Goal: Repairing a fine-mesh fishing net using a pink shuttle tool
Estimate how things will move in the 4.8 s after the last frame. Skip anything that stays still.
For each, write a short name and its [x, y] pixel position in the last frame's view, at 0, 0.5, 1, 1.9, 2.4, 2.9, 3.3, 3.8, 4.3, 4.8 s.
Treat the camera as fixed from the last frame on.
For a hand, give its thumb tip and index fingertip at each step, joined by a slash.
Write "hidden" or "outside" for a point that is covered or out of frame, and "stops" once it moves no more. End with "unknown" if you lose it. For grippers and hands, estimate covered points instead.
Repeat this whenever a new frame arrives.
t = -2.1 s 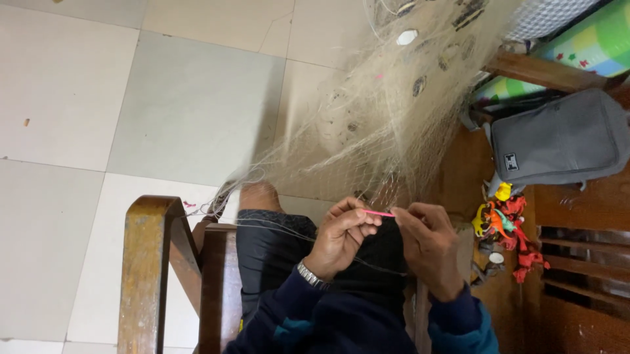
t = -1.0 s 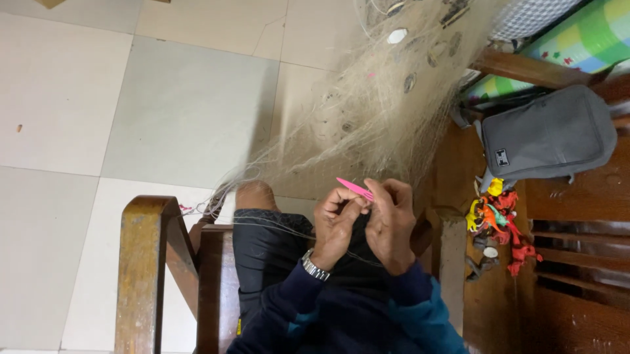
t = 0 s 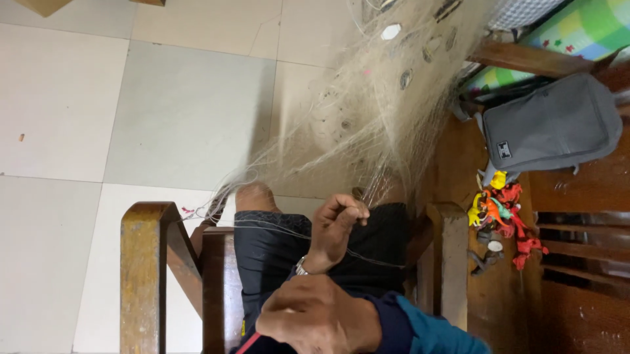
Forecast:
pink netting shuttle: [251, 340] [309, 250] [386, 196] [235, 350] [250, 346] [342, 276] [387, 232] [399, 234] [384, 229] [415, 225]
fine-mesh fishing net: [377, 104] [377, 106] [375, 104] [375, 107] [376, 106] [386, 105] [370, 116] [399, 110] [398, 108] [393, 108]
left hand: [356, 209]/[358, 213] [345, 199]/[350, 208] [343, 193]/[355, 207] [339, 214]/[345, 212] [350, 210]/[337, 215] [364, 212]/[358, 212] [351, 214]/[350, 217] [362, 209]/[354, 220] [364, 209]/[360, 217] [357, 205]/[350, 217]
right hand: [271, 330]/[264, 324] [336, 239]/[328, 234] [399, 191]/[391, 193] [244, 339]/[244, 337] [268, 322]/[266, 332] outside/[248, 336] [400, 243]/[392, 241] [399, 247]/[387, 224] [386, 238]/[385, 241] [423, 232]/[414, 230]

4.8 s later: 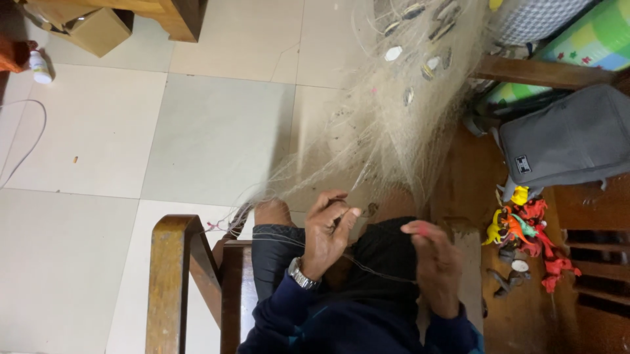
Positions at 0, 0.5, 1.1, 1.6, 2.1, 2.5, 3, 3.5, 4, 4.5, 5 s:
pink netting shuttle: [414, 228] [570, 247] [421, 190] [395, 182] [369, 202] [353, 224] [218, 286] [216, 304] [209, 311] [200, 320] [200, 307]
fine-mesh fishing net: [389, 116] [371, 119] [350, 121] [358, 119] [362, 120] [364, 119] [372, 117] stops
left hand: [356, 208]/[351, 219] [380, 232]/[386, 224] [373, 228]/[380, 222] [382, 234]/[389, 229] [392, 235]/[397, 233] [391, 239]/[398, 239] [360, 218]/[363, 210] [359, 218]/[362, 209] [364, 216]/[366, 209] [362, 214]/[364, 210] [363, 213]/[366, 216]
right hand: [423, 234]/[414, 232] [551, 235]/[525, 219] [455, 191]/[433, 192] [424, 176]/[410, 180] [388, 194]/[372, 191] [363, 209]/[352, 213] [243, 262]/[234, 273] [241, 283]/[233, 291] [235, 283]/[223, 295] [227, 296]/[214, 302] [216, 283]/[217, 292]

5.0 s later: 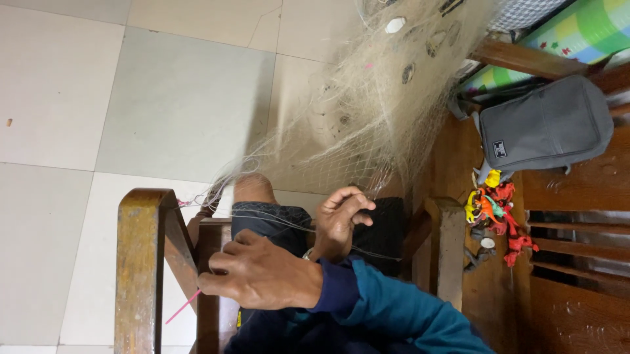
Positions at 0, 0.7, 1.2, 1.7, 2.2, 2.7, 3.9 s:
pink netting shuttle: [191, 300] [317, 158] [389, 196] [364, 185] [386, 162] [399, 193] [409, 186]
right hand: [209, 272]/[210, 282] [349, 164]/[333, 155] [402, 201]/[397, 191] [384, 197]/[381, 178] [377, 174]/[377, 167] [414, 180]/[398, 184] [419, 176]/[408, 180]

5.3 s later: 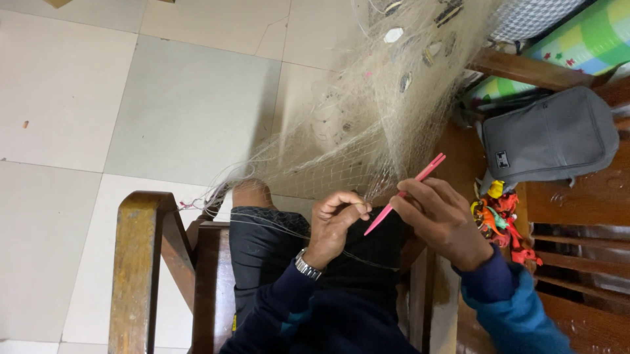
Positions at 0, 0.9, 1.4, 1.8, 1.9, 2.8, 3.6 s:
pink netting shuttle: [403, 194] [403, 189] [375, 259] [355, 249] [351, 248] [301, 224] [375, 198]
left hand: [365, 204]/[364, 205] [367, 207]/[366, 207] [364, 205]/[364, 208] [359, 203]/[360, 207] [359, 203]/[359, 207] [342, 195]/[351, 202] [364, 204]/[374, 207]
right hand: [407, 198]/[395, 202] [409, 188]/[397, 191] [383, 253]/[362, 247] [327, 303]/[313, 298] [299, 326]/[283, 321] [327, 220]/[319, 226] [391, 197]/[381, 190]

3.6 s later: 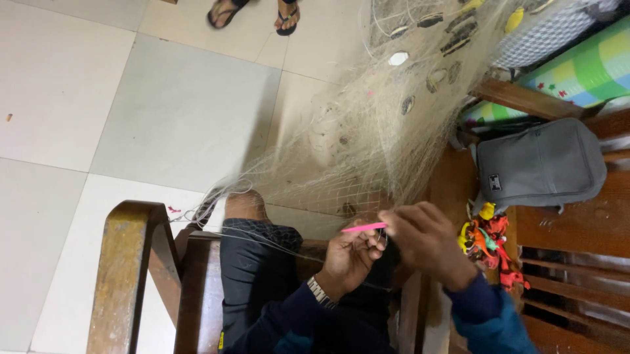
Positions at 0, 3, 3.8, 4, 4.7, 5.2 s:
pink netting shuttle: [374, 226] outside [369, 254] [355, 248] [348, 244] [348, 266]
fine-mesh fishing net: [380, 122] [390, 139] [378, 142] [379, 141] [375, 140] [372, 143]
left hand: [361, 228]/[371, 232] [368, 276]/[368, 263] [354, 275]/[352, 272] [351, 281]/[351, 275] [346, 289]/[349, 291] [333, 269]/[338, 273]
right hand: [390, 226]/[381, 218] outside [378, 258]/[372, 255] [365, 255]/[360, 251] [357, 255]/[354, 238] [346, 257]/[345, 254]

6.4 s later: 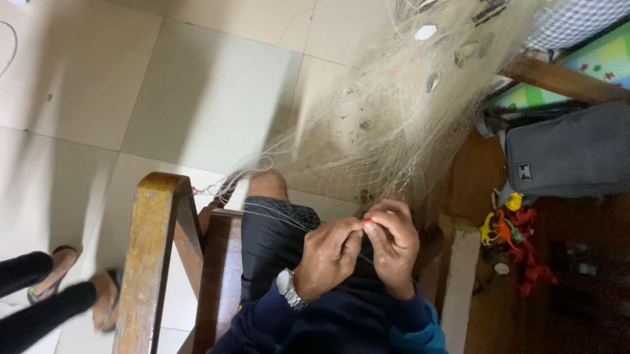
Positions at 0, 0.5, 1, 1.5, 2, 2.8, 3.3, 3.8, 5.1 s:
pink netting shuttle: [368, 223] [324, 335] [331, 323] [340, 309] [347, 309] [314, 352] [375, 347] [451, 342] [411, 163]
left hand: [359, 230]/[364, 226] [360, 240]/[365, 227] [365, 233]/[372, 222] [375, 227]/[375, 216] [379, 220]/[374, 224] [387, 225]/[389, 225] [380, 223]/[385, 224] [369, 217]/[374, 226] [364, 211]/[367, 221]
right hand: [369, 222]/[367, 219] [333, 328]/[329, 325] [305, 328]/[312, 349] outside outside [317, 348]/[312, 345] outside [445, 352]/[419, 345] [405, 177]/[387, 182]

